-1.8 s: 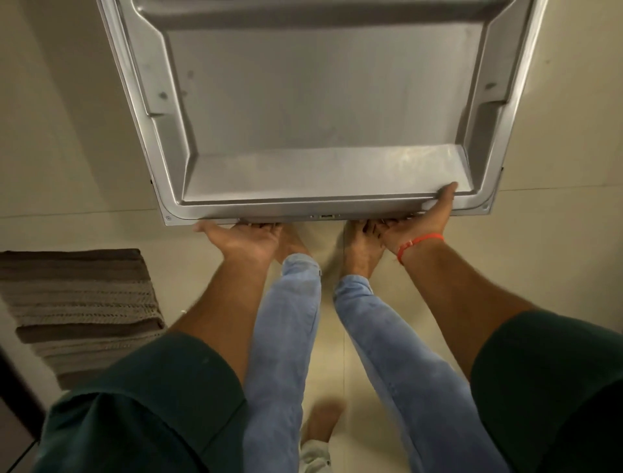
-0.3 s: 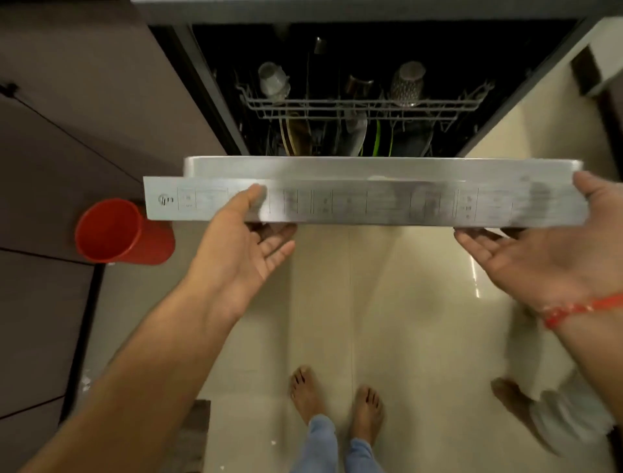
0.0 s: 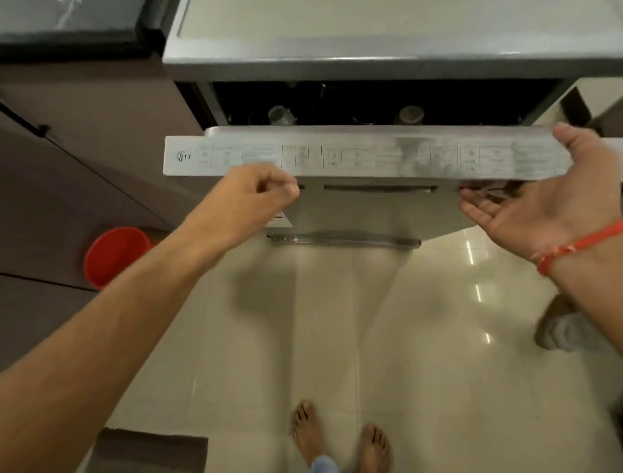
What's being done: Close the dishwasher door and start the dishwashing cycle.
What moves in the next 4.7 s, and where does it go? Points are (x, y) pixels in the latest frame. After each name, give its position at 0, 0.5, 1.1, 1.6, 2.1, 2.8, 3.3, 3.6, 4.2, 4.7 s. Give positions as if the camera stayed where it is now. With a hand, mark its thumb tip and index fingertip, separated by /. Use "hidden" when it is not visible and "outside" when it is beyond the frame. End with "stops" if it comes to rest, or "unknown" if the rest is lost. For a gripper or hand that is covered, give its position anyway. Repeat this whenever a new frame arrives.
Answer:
silver dishwasher door: (365, 185) (364, 165) (361, 159) (358, 154) (366, 165) stops
left hand: (299, 187)/(302, 187) (305, 115)/(272, 25) (305, 98)/(275, 33) (304, 90)/(274, 39) (295, 119)/(273, 30) outside unknown
right hand: (547, 129)/(496, 157) (447, 130)/(473, 120) (423, 89)/(460, 29) (421, 90)/(459, 35) (411, 109)/(454, 29) outside unknown

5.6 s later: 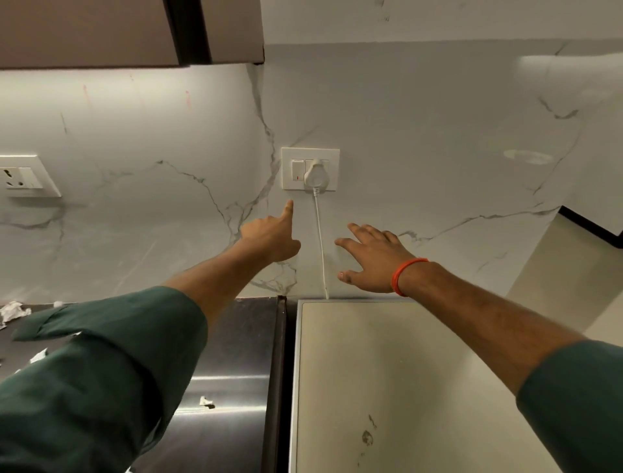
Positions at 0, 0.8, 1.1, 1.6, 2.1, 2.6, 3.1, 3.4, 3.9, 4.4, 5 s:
left hand: (296, 238)/(290, 194) (354, 441)/(342, 381) outside/(352, 468) outside outside outside outside outside outside outside outside
right hand: (340, 271)/(338, 237) (386, 425)/(379, 379) outside/(380, 452) outside outside outside outside outside outside outside outside

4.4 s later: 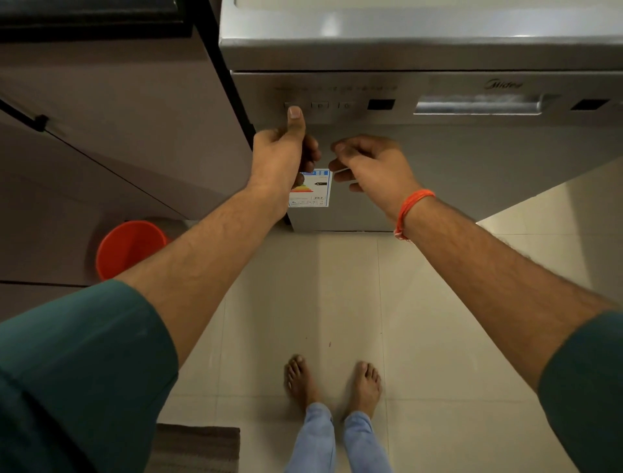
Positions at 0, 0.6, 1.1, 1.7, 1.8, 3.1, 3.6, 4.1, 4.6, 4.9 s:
left hand: (296, 107)/(310, 141) (304, 133)/(315, 173) (330, 137)/(341, 178) (322, 105)/(339, 145) (323, 105)/(336, 139) (314, 136)/(327, 177) (388, 143)/(404, 182) (552, 150)/(566, 191) (532, 154)/(547, 192) (532, 154)/(548, 191)
right hand: (340, 144)/(332, 148) (352, 144)/(345, 150) (359, 160)/(350, 163) (363, 161)/(352, 164) (364, 161)/(355, 165) (369, 172)/(359, 177) (446, 146)/(422, 166) outside/(618, 167) outside outside

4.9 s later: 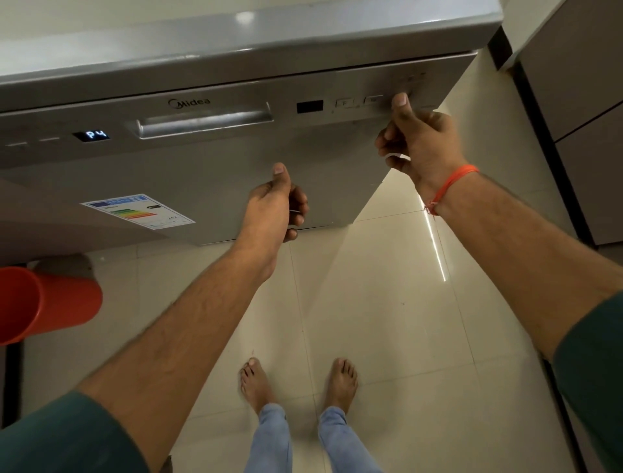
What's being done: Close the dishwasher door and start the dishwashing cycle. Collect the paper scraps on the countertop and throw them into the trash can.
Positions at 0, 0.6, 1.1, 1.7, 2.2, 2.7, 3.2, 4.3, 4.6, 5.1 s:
left hand: (278, 162)/(302, 197) (221, 171)/(251, 207) (157, 184)/(201, 208) outside unknown
right hand: (397, 94)/(387, 134) (380, 124)/(351, 158) (289, 129)/(290, 146) outside unknown

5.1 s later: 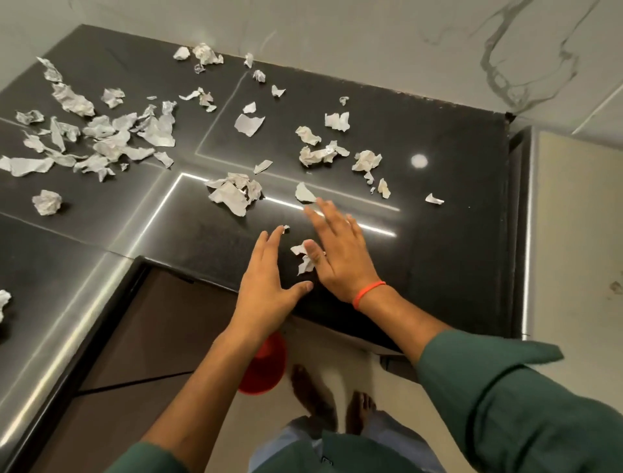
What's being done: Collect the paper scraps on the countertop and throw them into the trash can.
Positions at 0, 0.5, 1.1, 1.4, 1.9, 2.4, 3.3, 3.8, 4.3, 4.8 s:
bunch of white paper scraps: (307, 176) (307, 176) (307, 176) (307, 176) (293, 198) (289, 197) (284, 195) (282, 195) (268, 197) (270, 194)
left hand: (312, 284)/(282, 225) (324, 245)/(286, 200) (295, 225)/(278, 197) (310, 225)/(284, 194) (332, 238)/(286, 184) (334, 222)/(286, 165) (332, 218)/(283, 162) (325, 214)/(286, 167) (249, 178)/(237, 163) (266, 187)/(263, 173)
right hand: (308, 240)/(308, 209) (399, 189)/(413, 175) (322, 279)/(341, 221) (283, 229)/(290, 190) (325, 158)/(331, 143) (336, 127)/(341, 118) (310, 140)/(300, 151) (311, 175)/(309, 166) (261, 229)/(283, 160) (259, 207)/(257, 166)

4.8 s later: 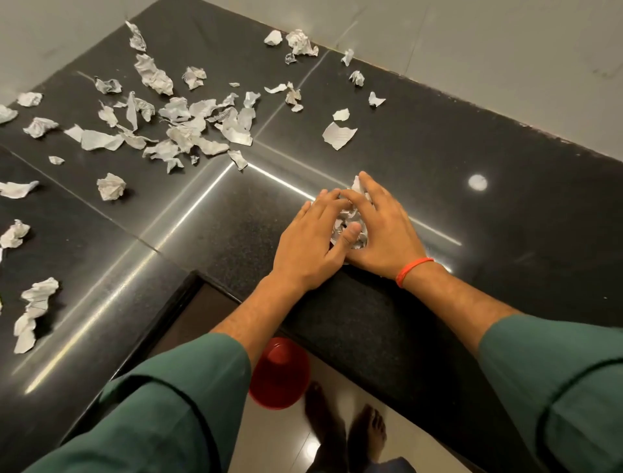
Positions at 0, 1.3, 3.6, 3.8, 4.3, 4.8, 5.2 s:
bunch of white paper scraps: (348, 222) (381, 204) (267, 374) (274, 367) stops
left hand: (355, 223)/(350, 202) (369, 199)/(361, 180) unknown
right hand: (338, 242)/(344, 191) (386, 194)/(380, 184) (260, 361)/(257, 365) unknown

